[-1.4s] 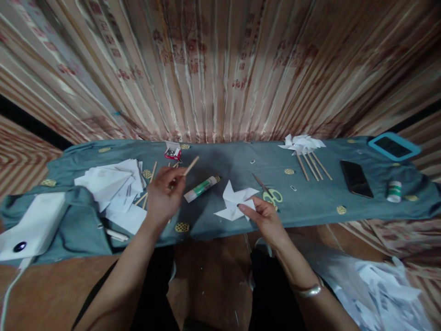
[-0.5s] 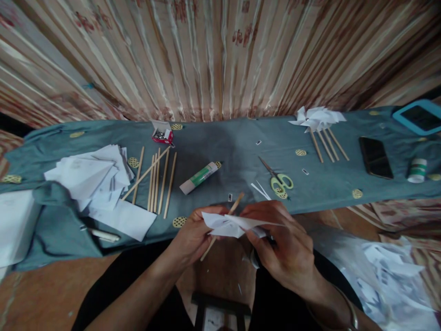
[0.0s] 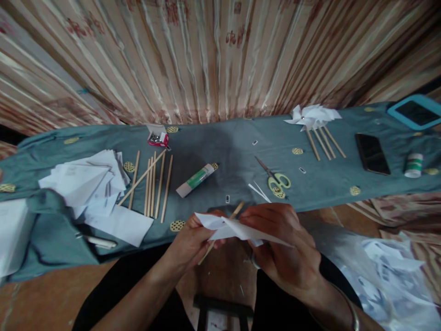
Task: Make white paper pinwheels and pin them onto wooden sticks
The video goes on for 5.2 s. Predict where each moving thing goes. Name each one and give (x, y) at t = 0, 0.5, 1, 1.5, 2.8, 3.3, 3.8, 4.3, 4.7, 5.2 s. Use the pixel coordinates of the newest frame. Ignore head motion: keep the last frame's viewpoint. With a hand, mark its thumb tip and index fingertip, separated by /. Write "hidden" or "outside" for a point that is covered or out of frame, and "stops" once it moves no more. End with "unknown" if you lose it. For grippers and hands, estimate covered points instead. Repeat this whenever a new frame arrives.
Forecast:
white paper pinwheel: (234, 229) (237, 229) (239, 228) (242, 231) (240, 231) (240, 232) (242, 230) (241, 208) (248, 239) (239, 235)
left hand: (232, 229)/(226, 228) (233, 227)/(228, 232) (234, 229)/(227, 230) (231, 232)/(225, 233) (230, 233)/(225, 235) (229, 236)/(221, 234) (231, 232)/(217, 242) (234, 228)/(231, 236) (228, 220)/(227, 221) (233, 233)/(224, 242)
right hand: (252, 235)/(242, 226) (256, 236)/(246, 226) (259, 235)/(247, 226) (260, 242)/(249, 227) (263, 242)/(249, 227) (264, 243)/(249, 230) (258, 236)/(251, 229) (248, 214)/(249, 216) (257, 240)/(249, 239) (262, 240)/(248, 229)

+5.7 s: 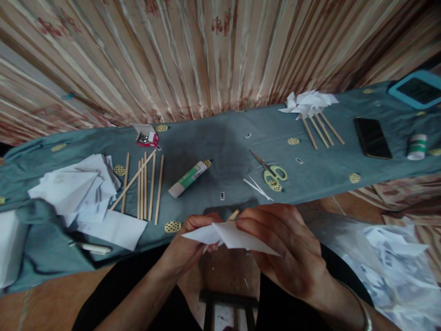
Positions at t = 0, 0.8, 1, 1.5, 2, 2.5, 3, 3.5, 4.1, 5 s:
white paper pinwheel: (229, 236) (229, 230) (229, 226) (235, 215) (238, 211) (227, 222) (213, 224) (210, 220) (214, 219) (215, 217)
wooden stick: (218, 235) (219, 234) (217, 236) (214, 241) (214, 247) (207, 262) (206, 289) (210, 275) (214, 273) (212, 271)
left hand: (223, 228)/(220, 237) (226, 231)/(216, 244) (228, 232)/(218, 238) (229, 227)/(223, 231) (229, 226)/(230, 229) (222, 247)/(223, 237) (216, 251)/(216, 246) (217, 239)/(217, 238) (219, 237)/(219, 236) (220, 238)/(219, 235)
right hand: (252, 239)/(238, 229) (250, 234)/(238, 226) (246, 228)/(241, 228) (244, 219)/(242, 218) (240, 215)/(239, 213) (227, 233)/(228, 220) (214, 231)/(219, 226) (217, 219)/(221, 218) (219, 216)/(221, 219) (220, 215)/(223, 215)

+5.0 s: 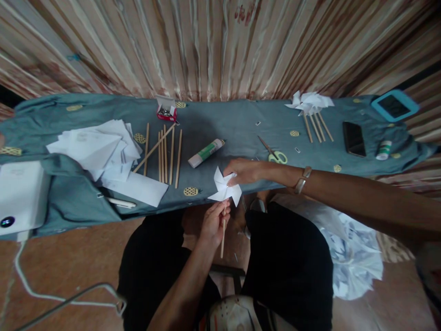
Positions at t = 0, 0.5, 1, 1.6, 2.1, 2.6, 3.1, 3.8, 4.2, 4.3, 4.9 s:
white paper pinwheel: (225, 187) (226, 187) (225, 186) (225, 186) (225, 185) (228, 185) (239, 157) (237, 133) (247, 122) (250, 121) (252, 124)
wooden stick: (223, 226) (225, 225) (224, 225) (225, 225) (226, 225) (226, 228) (239, 207) (234, 172) (238, 163) (239, 162) (241, 162)
left hand: (231, 202)/(229, 201) (232, 201)/(228, 202) (232, 200)/(229, 200) (232, 200)/(230, 199) (232, 200)/(230, 199) (234, 201)/(231, 201) (245, 177)/(238, 178) (241, 151)/(235, 154) (240, 162)/(233, 158) (242, 165)/(235, 161) (248, 173)/(237, 167)
right hand: (230, 186)/(233, 186) (230, 185)/(233, 185) (231, 184)/(234, 185) (230, 184)/(230, 183) (230, 184)/(232, 183) (228, 180)/(232, 181) (268, 154)/(250, 161) (226, 176)/(228, 179) (234, 164)/(234, 169) (237, 162)/(236, 167) (263, 142)/(255, 153)

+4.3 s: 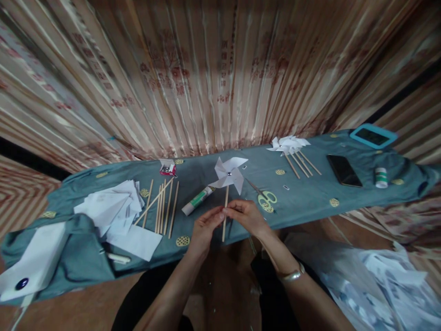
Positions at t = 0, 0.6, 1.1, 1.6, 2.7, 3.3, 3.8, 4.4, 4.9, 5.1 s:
white paper pinwheel: (229, 174) (232, 175) (237, 177) (232, 175) (239, 178) stops
left hand: (226, 214)/(223, 208) (233, 220)/(226, 213) (235, 222)/(228, 216) (232, 220)/(226, 214) (235, 223)/(229, 216) stops
right hand: (221, 211)/(224, 214) (242, 191)/(241, 199) (253, 182)/(253, 185) (236, 197)/(237, 200) (255, 183)/(256, 184) (246, 188)/(246, 191) (246, 194)/(247, 203) (252, 185)/(252, 189) (248, 189)/(249, 192) (246, 191)/(245, 194)

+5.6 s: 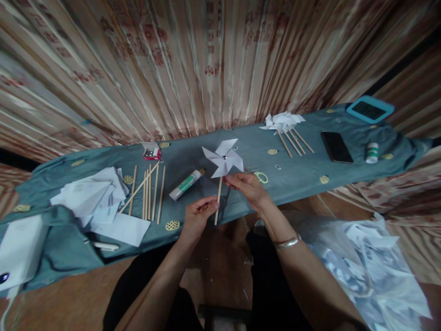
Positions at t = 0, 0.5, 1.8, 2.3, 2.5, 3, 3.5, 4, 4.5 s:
white paper pinwheel: (224, 157) (231, 159) (227, 158) (232, 161) (230, 160) stops
right hand: (225, 176)/(227, 185) (253, 161)/(252, 169) (231, 175)/(231, 184) (253, 164)/(254, 167) (245, 168)/(248, 170) (231, 178)/(234, 178) (236, 177)/(239, 185) (241, 170)/(245, 173) (231, 177)/(236, 184)

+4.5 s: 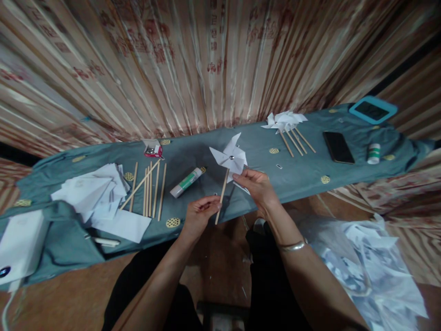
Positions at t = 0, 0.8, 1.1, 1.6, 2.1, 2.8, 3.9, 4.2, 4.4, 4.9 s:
white paper pinwheel: (231, 156) (231, 157) (234, 158) (233, 158) (236, 159) (232, 158) (230, 157) (224, 152) (219, 149) (207, 134)
wooden stick: (223, 191) (222, 192) (225, 194) (224, 194) (225, 194) (223, 192) (222, 192) (220, 187) (217, 185) (214, 171)
left hand: (225, 204)/(220, 199) (225, 204)/(221, 199) (227, 206)/(222, 200) (226, 206)/(221, 200) (227, 207)/(222, 201) (226, 206)/(221, 200) (225, 204)/(220, 198) (222, 200)/(218, 194) (220, 197)/(216, 191) (218, 187)/(215, 182)
right hand: (232, 175)/(238, 183) (252, 167)/(252, 179) (247, 166)/(247, 167) (242, 169)/(243, 171) (241, 170)/(245, 174) (235, 174)/(236, 176) (224, 175)/(232, 186) (219, 181)/(224, 187) (214, 188)/(218, 190) (211, 172)/(214, 176)

